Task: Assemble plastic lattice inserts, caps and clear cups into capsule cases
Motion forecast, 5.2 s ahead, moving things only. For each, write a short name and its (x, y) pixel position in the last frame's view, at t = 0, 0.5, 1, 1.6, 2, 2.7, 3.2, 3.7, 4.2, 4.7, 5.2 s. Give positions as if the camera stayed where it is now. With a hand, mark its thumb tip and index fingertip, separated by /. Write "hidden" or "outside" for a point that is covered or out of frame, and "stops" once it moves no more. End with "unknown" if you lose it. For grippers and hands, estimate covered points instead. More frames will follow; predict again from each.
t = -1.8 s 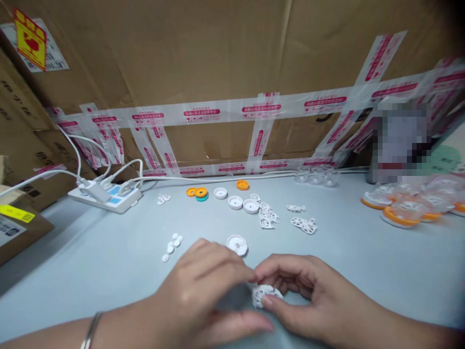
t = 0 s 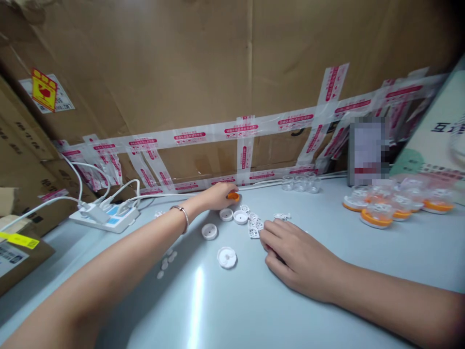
orange cap: (232, 196) (216, 250) (215, 245) (217, 250) (218, 252) (222, 259) (223, 262) stops
white round base with centre pin: (227, 257) (227, 257) (229, 261) (231, 253) (233, 254) (233, 262) stops
left hand: (237, 200)/(240, 193) (214, 258)/(230, 238) (214, 249)/(224, 238) (217, 260)/(224, 238) (219, 262)/(224, 240) (223, 268)/(225, 252) (226, 271)/(223, 259) (227, 271)/(223, 266) (232, 276)/(224, 269) stops
right hand: (273, 249)/(272, 259) (240, 274)/(230, 250) (237, 269)/(231, 259) (230, 266)/(225, 245) (231, 269)/(229, 248) (227, 276)/(227, 262) (228, 279)/(228, 269) (231, 279)/(229, 261) (236, 281)/(224, 253) (229, 284)/(229, 267) (228, 286)/(218, 261)

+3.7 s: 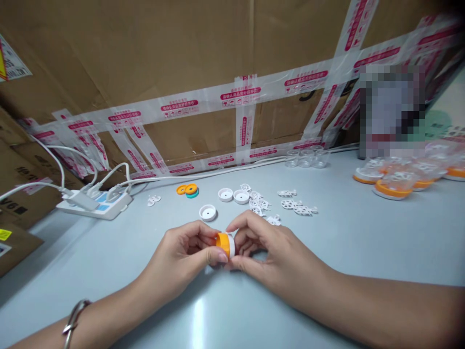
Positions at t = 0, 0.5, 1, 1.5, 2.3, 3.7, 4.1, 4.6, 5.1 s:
left hand: (227, 253)/(222, 249) (232, 258)/(223, 252) (231, 254)/(224, 253) (230, 256)/(223, 252) (230, 256)/(229, 252) (221, 255)/(234, 223) (218, 255)/(238, 228) (215, 253)/(240, 234) (220, 266)/(238, 239)
right hand: (232, 261)/(228, 242) (236, 263)/(223, 234) (229, 266)/(228, 249) (228, 269)/(216, 243) (226, 268)/(215, 247) (224, 263)/(220, 239) (224, 266)/(216, 237) (226, 266)/(217, 243) (226, 272)/(227, 234)

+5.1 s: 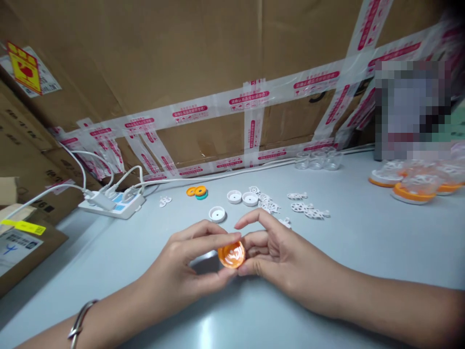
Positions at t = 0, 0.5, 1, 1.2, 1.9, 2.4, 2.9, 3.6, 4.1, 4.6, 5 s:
white lattice insert: (285, 223) (279, 230) (265, 226) (242, 235) (230, 261) (230, 264) (223, 246) (269, 232) (317, 202) (290, 258) (260, 269)
orange cap: (232, 254) (237, 265) (237, 263) (237, 263) (237, 264) (236, 265) (228, 255) (278, 244) (318, 220) (294, 271) (269, 276)
left hand: (231, 266)/(249, 240) (234, 281)/(240, 241) (239, 279)/(243, 255) (240, 279)/(244, 255) (238, 280)/(244, 261) (239, 279)/(245, 262) (235, 272)/(235, 256) (257, 183)/(265, 192) (335, 158)/(325, 155) (312, 161)/(305, 152) (178, 192)/(176, 178)
right hand: (238, 271)/(238, 235) (285, 231)/(277, 221) (273, 238)/(267, 234) (241, 242)/(240, 236) (234, 266)/(230, 266) (238, 268)/(231, 268) (236, 237)/(233, 213) (270, 259)/(257, 218) (332, 240)/(294, 201) (303, 301)/(264, 237) (275, 308)/(247, 256)

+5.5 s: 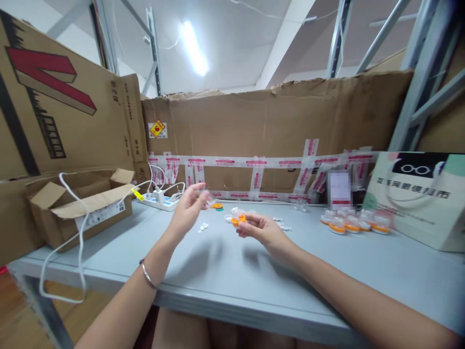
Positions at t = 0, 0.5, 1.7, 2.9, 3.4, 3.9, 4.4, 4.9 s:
white lattice insert: (236, 213) (245, 212) (244, 215) (247, 215) (247, 213) (247, 213) (247, 212) (250, 208)
orange cap: (239, 221) (247, 222) (249, 228) (248, 226) (248, 224) (247, 224) (248, 223) (251, 219)
clear plastic cup: (206, 198) (231, 193) (244, 212) (246, 213) (246, 210) (246, 211) (247, 210) (250, 206)
left hand: (210, 192)/(208, 187) (230, 195)/(226, 187) (247, 220)/(244, 205) (243, 212)/(251, 205) (244, 210)/(248, 203) (245, 210)/(253, 205) (237, 207)/(251, 195) (241, 203)/(238, 191)
right hand: (239, 225)/(234, 220) (246, 227)/(241, 222) (247, 234)/(246, 228) (250, 228)/(245, 231) (250, 225)/(242, 225) (250, 223)/(244, 227) (249, 223)/(243, 226) (253, 222)/(246, 220)

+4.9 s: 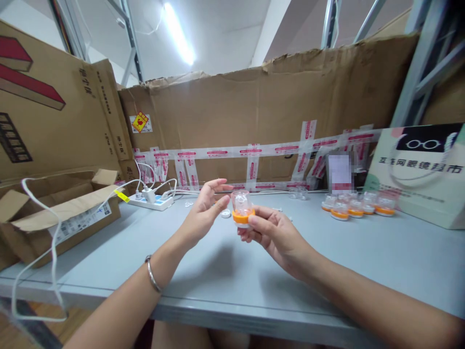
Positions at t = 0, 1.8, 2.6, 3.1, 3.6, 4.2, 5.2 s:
white lattice insert: (241, 204) (415, 210) (396, 210) stops
orange cap: (243, 216) (413, 219) (395, 219) stops
white round base with centre pin: (243, 225) hidden (394, 223) stops
clear plastic cup: (241, 201) (415, 207) (397, 209) stops
orange cap: hidden (214, 200) (214, 200) (214, 200) (214, 200) hidden (236, 243)
small white peg: hidden hidden hidden hidden hidden (239, 206) (237, 244)
right hand: (246, 219)/(238, 218) (387, 216)/(412, 217) (276, 210)/(273, 211) (283, 205)/(282, 208) (283, 207)/(285, 210) (238, 215)/(239, 212) (239, 250)/(236, 243)

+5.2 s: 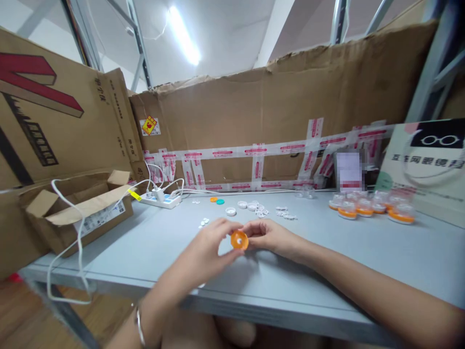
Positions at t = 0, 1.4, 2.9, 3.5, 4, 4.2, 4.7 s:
orange cap: (239, 240) (240, 252) (244, 236) (243, 236) (243, 230) (246, 222) (246, 222)
small white peg: (239, 240) (239, 251) hidden hidden hidden hidden hidden
left hand: (241, 246)/(246, 232) (241, 260)/(245, 247) (192, 221)/(190, 221) (194, 218)/(191, 218) (238, 219)/(238, 225) (243, 213)/(244, 217) (244, 217)/(245, 219)
right hand: (241, 246)/(239, 240) (241, 249)/(237, 244) (242, 237)/(245, 230) (242, 238)/(244, 231) (242, 233)/(244, 225) (245, 227)/(247, 219) (244, 228)/(247, 219)

